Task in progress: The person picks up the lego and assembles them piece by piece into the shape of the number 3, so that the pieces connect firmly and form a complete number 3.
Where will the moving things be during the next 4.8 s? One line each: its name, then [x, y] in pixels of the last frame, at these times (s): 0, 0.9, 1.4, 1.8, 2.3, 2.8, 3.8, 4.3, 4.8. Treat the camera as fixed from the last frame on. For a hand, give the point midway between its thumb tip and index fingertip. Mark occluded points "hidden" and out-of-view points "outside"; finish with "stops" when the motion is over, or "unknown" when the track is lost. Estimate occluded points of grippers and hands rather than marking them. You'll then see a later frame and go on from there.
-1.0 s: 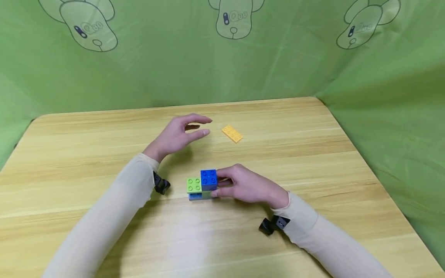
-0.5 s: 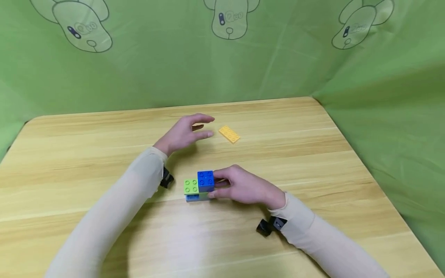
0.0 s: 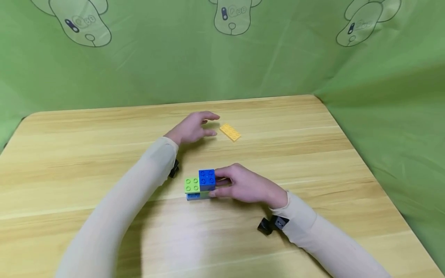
yellow flat lego plate: [230, 132] [231, 132] [231, 132] [230, 134] [213, 133] [207, 134] [198, 137] [190, 140] [188, 141]
left hand: [229, 125] [239, 129] [240, 132] [238, 134] [222, 134] [216, 134] [206, 137] [199, 140] [197, 141]

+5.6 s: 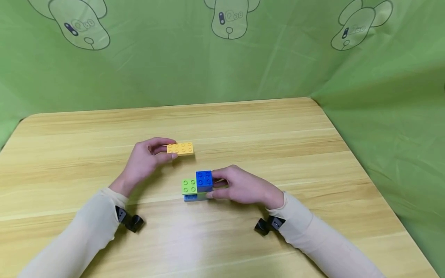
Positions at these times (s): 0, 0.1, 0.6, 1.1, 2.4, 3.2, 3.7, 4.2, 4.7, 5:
yellow flat lego plate: [180, 149] [180, 150] [179, 151] [179, 155] [173, 158] [182, 164] [189, 169] [195, 173] stops
left hand: [187, 150] [188, 151] [186, 152] [185, 156] [179, 159] [187, 165] [194, 170] [199, 174] [200, 177] [201, 178]

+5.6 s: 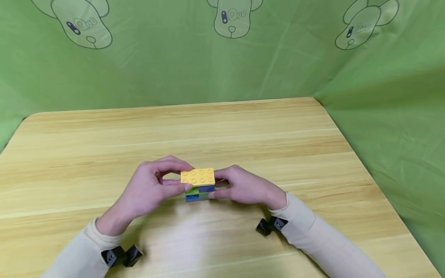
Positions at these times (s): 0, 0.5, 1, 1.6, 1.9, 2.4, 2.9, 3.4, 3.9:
yellow flat lego plate: [197, 178] [198, 177] [198, 178] [198, 178] [198, 178] [198, 178] [198, 171] [200, 148] hidden
blue and green lego stack: [200, 193] [200, 193] [200, 193] [200, 193] [200, 193] [199, 194] [199, 191] [203, 178] hidden
left hand: [204, 179] [204, 180] [204, 180] [204, 180] [203, 179] [202, 188] [201, 184] [204, 168] unknown
right hand: [215, 188] [217, 180] [218, 178] [217, 178] [217, 178] [217, 179] [220, 173] [222, 151] unknown

